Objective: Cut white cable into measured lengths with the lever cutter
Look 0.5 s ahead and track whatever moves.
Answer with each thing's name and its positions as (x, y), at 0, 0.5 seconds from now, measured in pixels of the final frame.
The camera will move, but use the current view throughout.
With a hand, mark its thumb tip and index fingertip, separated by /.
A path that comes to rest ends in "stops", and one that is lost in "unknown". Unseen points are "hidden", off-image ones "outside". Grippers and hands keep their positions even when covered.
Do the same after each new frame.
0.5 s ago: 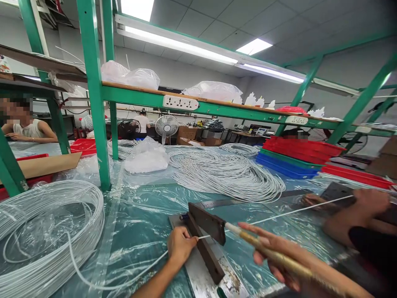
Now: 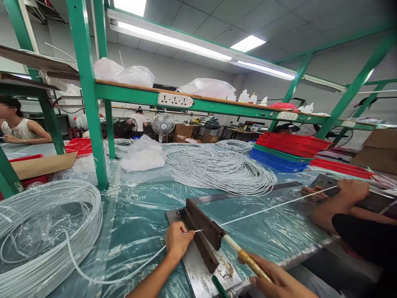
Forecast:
coiled white cable: (194, 232) (176, 233)
left hand: (191, 232)/(185, 236) (182, 231)/(176, 240)

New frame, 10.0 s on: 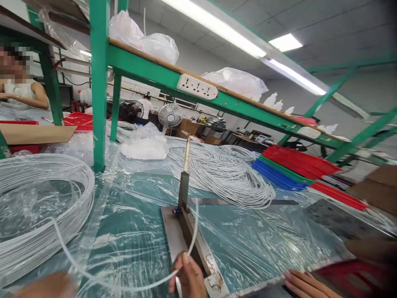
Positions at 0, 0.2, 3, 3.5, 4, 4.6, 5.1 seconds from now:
cutter lever with brass handle: (185, 167) (185, 167) (185, 167) (186, 165) (204, 168) (241, 247) (234, 261)
coiled white cable: (174, 274) (192, 255) (182, 240) (180, 239) (183, 235) (191, 235) (191, 235)
right hand: (186, 252)/(176, 268) (245, 252)/(235, 263) (146, 268)/(138, 253) (190, 140)/(187, 147) (231, 139)/(206, 152) (265, 264)/(245, 233) (247, 294)/(236, 283)

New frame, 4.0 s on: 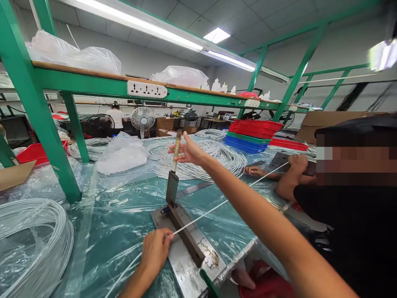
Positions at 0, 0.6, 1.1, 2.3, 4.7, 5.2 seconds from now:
cutter lever with brass handle: (175, 164) (219, 225) (220, 239) (168, 164) (162, 166) (162, 166)
coiled white cable: (173, 234) (180, 231) (181, 231) hidden hidden (149, 252)
left hand: (169, 235)/(172, 235) (179, 230)/(170, 239) (178, 229)/(172, 237) unknown
right hand: (186, 132)/(170, 149) (229, 232)/(216, 211) (229, 265)/(221, 259) (173, 140)/(167, 148) (100, 270)/outside unknown

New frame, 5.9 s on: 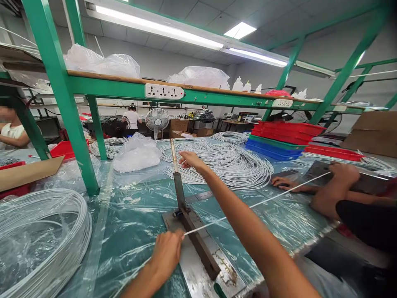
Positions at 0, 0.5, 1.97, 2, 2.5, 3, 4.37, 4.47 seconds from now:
cutter lever with brass handle: (176, 168) (179, 166) (238, 258) (240, 262) (184, 166) (178, 169) stops
coiled white cable: (185, 234) (193, 231) (186, 235) (186, 235) (180, 254) (141, 226) hidden hidden
left hand: (180, 236)/(186, 239) (190, 228)/(182, 237) (188, 231)/(179, 243) (187, 232)/(178, 244) (183, 252)/(189, 265) (147, 220)/(149, 217) unknown
right hand: (178, 153)/(175, 157) (184, 143)/(174, 156) unknown

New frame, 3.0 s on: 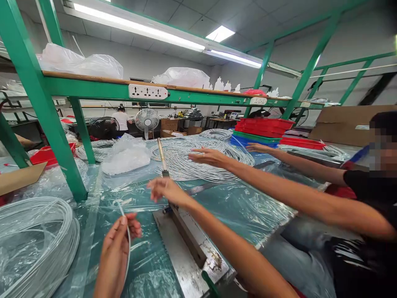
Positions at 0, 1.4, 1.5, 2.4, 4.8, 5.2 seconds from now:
cutter lever with brass handle: (164, 166) (164, 166) (164, 166) (164, 166) (218, 238) (179, 162)
coiled white cable: (127, 225) hidden hidden (177, 251) (174, 228) (174, 247)
right hand: (149, 188)/(147, 186) (227, 222)/(216, 230) (193, 294)/(170, 273) unknown

